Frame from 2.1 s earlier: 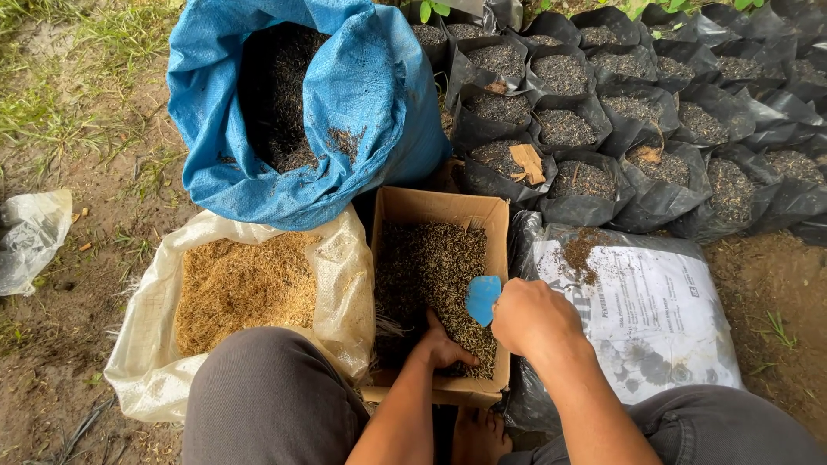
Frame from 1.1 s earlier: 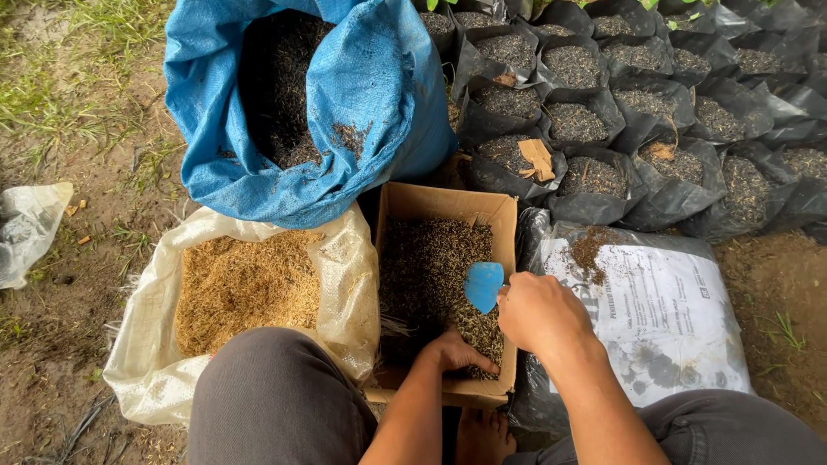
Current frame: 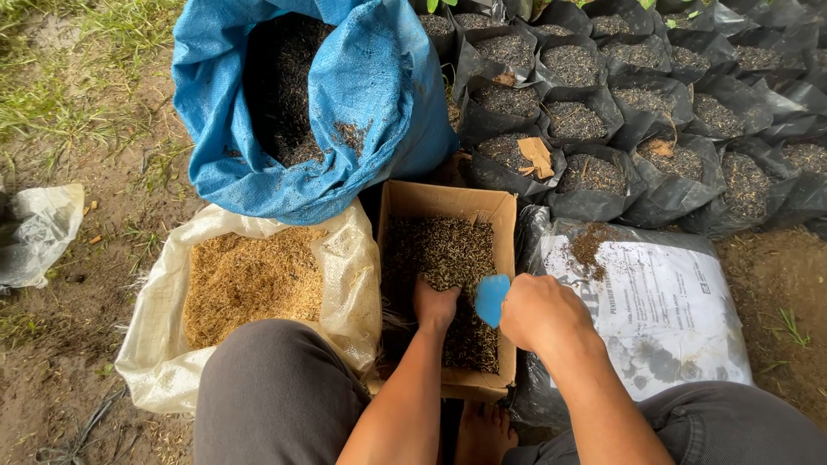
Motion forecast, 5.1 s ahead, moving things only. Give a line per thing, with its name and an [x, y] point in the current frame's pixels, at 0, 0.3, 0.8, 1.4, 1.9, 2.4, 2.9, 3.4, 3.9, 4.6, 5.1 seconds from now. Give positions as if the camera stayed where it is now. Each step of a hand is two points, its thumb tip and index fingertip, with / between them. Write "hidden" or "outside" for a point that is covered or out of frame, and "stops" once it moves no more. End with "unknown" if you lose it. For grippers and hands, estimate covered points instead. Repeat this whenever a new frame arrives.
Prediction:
small blue garden trowel: [492, 300] [499, 356] [495, 346] [489, 339] [489, 311] [488, 287] [488, 255] [485, 254] [484, 249] [486, 236] [494, 263]
left hand: [459, 282]/[442, 275] [461, 288]/[449, 295] [489, 330]/[457, 302] [479, 324]/[471, 315] [458, 301]/[461, 298] [457, 262]/[448, 273] [437, 248]/[438, 250] [443, 229]/[440, 242] [441, 238]/[441, 250] [447, 249]/[430, 255] [441, 253]/[394, 253]
right hand: [517, 304]/[523, 316] [518, 332]/[526, 354] [516, 329]/[522, 350] [512, 325]/[515, 342] [513, 312]/[519, 322] [510, 291]/[518, 305] [517, 272]/[514, 284] [517, 274]/[513, 284] [515, 287]/[513, 282] [489, 299]/[501, 260] [488, 319]/[508, 282]

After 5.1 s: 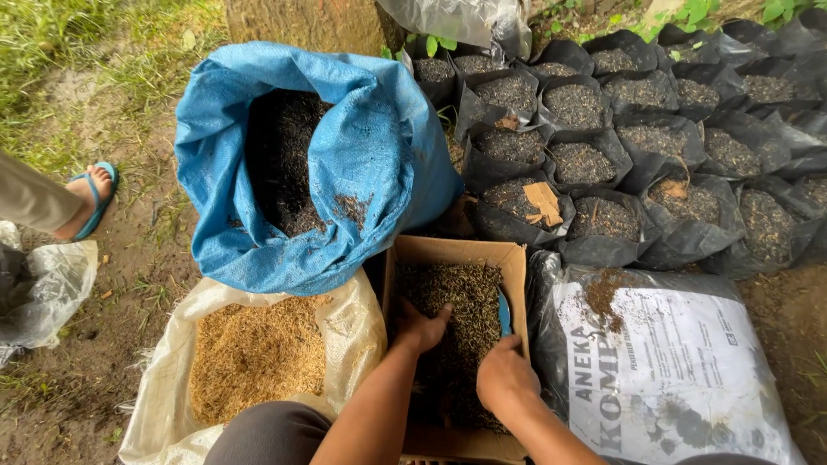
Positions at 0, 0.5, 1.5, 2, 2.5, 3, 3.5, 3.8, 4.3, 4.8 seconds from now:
small blue garden trowel: [504, 316] [466, 330] [503, 292] [487, 301] [474, 302] [473, 320] [486, 330] [492, 338] [506, 325] [505, 353]
left hand: [449, 301]/[401, 299] [470, 305]/[435, 290] [451, 264]/[405, 262] [463, 262]/[421, 261] [462, 261]/[445, 269] [460, 290]/[455, 283] [432, 267]/[436, 272] [446, 306]/[450, 306] [440, 326]/[425, 349] [425, 321]/[426, 323]
right hand: [500, 379]/[519, 335] [456, 375]/[465, 367] [504, 342]/[515, 310] [478, 354]/[496, 320] [474, 351]/[483, 316] [500, 379]/[487, 332] [517, 371]/[518, 343] [522, 373]/[522, 350] [514, 370]/[519, 347] [502, 426]/[514, 370]

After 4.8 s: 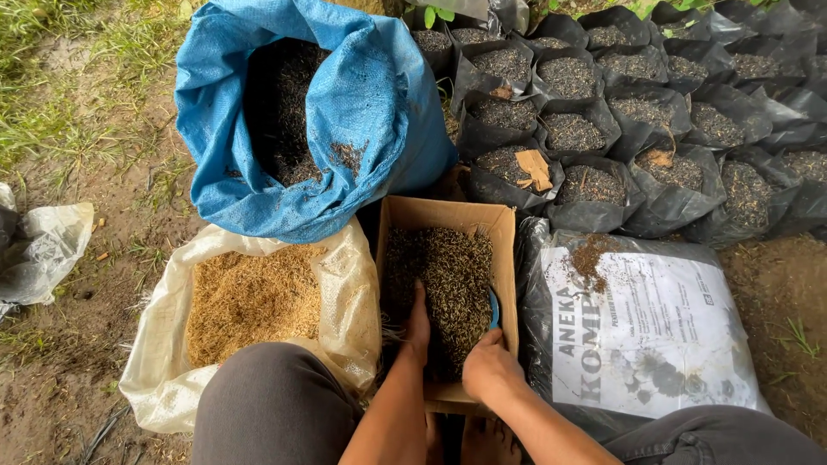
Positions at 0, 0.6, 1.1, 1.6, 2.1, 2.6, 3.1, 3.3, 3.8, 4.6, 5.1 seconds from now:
small blue garden trowel: [494, 311] [484, 306] [479, 293] [482, 300] [481, 298] [485, 298] [481, 299] [483, 296] [483, 278] [482, 272] [491, 262]
left hand: [417, 281]/[418, 287] [458, 283]/[434, 297] [451, 260]/[425, 279] [453, 293]/[444, 293] [454, 292]/[445, 300] [456, 293]/[454, 301] [460, 291]/[455, 293] [462, 289]/[455, 294] [464, 273]/[455, 296] [447, 269]/[440, 266] [441, 248]/[407, 252]
right hand: [488, 377]/[501, 328] [472, 357]/[489, 326] [473, 339]/[486, 311] [474, 346]/[490, 329] [478, 342]/[491, 331] [479, 336]/[496, 325] [478, 333]/[497, 319] [479, 330]/[498, 315] [492, 321]/[500, 298] [492, 323]/[498, 292] [496, 315]/[506, 284]

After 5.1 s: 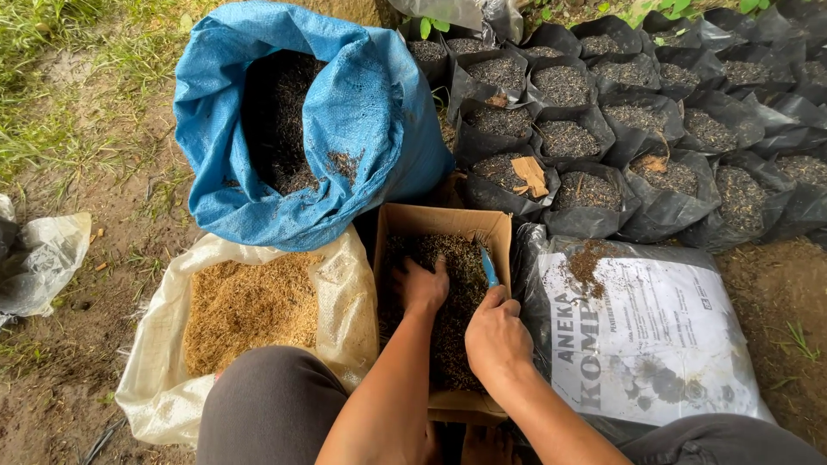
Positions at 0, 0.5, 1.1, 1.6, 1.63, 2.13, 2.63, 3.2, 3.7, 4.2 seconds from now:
small blue garden trowel: [488, 269] [496, 274] [472, 287] [461, 301] [460, 300] [468, 296] [472, 315] [474, 327] [479, 294] [493, 320]
left hand: [438, 255]/[404, 260] [434, 238]/[396, 243] [447, 238]/[414, 248] [457, 259]/[432, 262] [456, 260]/[436, 265] [441, 250]/[433, 264] [435, 269]/[425, 278] [443, 312]/[431, 310] [436, 343]/[427, 318] [420, 295]/[427, 314]
right hand: [494, 322]/[504, 291] [495, 326]/[508, 294] [464, 336]/[480, 304] [448, 338]/[474, 306] [449, 337]/[473, 306] [487, 347]/[482, 311] [512, 361]/[507, 319] [496, 368]/[496, 336] [499, 339]/[503, 315] [504, 376]/[510, 335]

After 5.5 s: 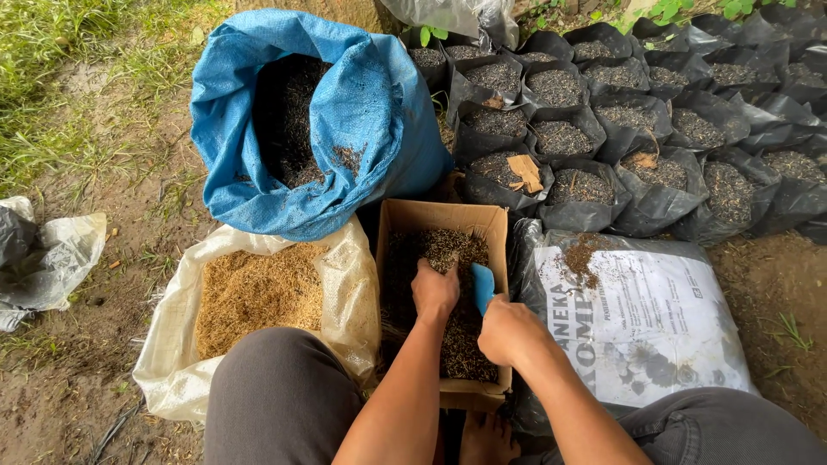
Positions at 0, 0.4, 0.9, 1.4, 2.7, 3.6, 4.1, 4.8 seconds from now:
small blue garden trowel: [483, 287] [488, 305] [488, 333] [488, 357] [482, 266] [487, 252] [482, 266] [466, 267]
left hand: [452, 266]/[429, 265] [483, 314]/[428, 299] [474, 316]/[436, 326] [467, 305]/[444, 324] [438, 268]/[426, 261] [438, 228]/[428, 253] [447, 225]/[412, 249] [450, 245]/[430, 255]
right hand: [498, 327]/[504, 310] [505, 330]/[507, 333] [497, 345]/[504, 349] [492, 326]/[495, 333] [505, 290]/[509, 290] [493, 292]/[507, 277] [472, 319]/[494, 292] [461, 309]/[481, 282]

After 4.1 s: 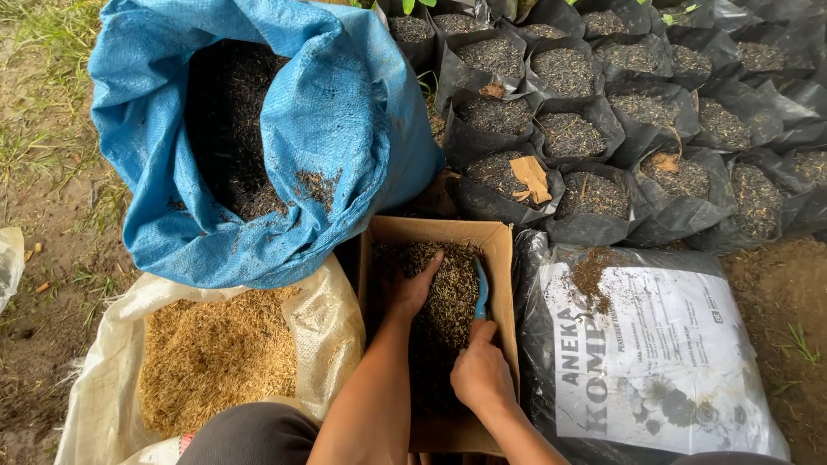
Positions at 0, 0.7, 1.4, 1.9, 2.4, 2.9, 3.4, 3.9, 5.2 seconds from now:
small blue garden trowel: [481, 293] [464, 302] [468, 329] [475, 351] [472, 356] [486, 334] [489, 316] [486, 352] [490, 285]
left hand: [441, 249]/[399, 266] [444, 271]/[420, 273] [437, 283]/[416, 280] [435, 311]/[418, 304] [449, 338]/[426, 323] [436, 340]/[423, 329] [477, 394]/[439, 316] [449, 354]/[445, 326] [441, 291]/[415, 275]
right hand: [471, 358]/[495, 322] [459, 354]/[482, 317] [501, 382]/[509, 340] [516, 398]/[508, 363] [516, 405]/[501, 364] [527, 383]/[521, 351] [495, 364]/[502, 347] [490, 395]/[499, 397] [500, 341]/[513, 314]

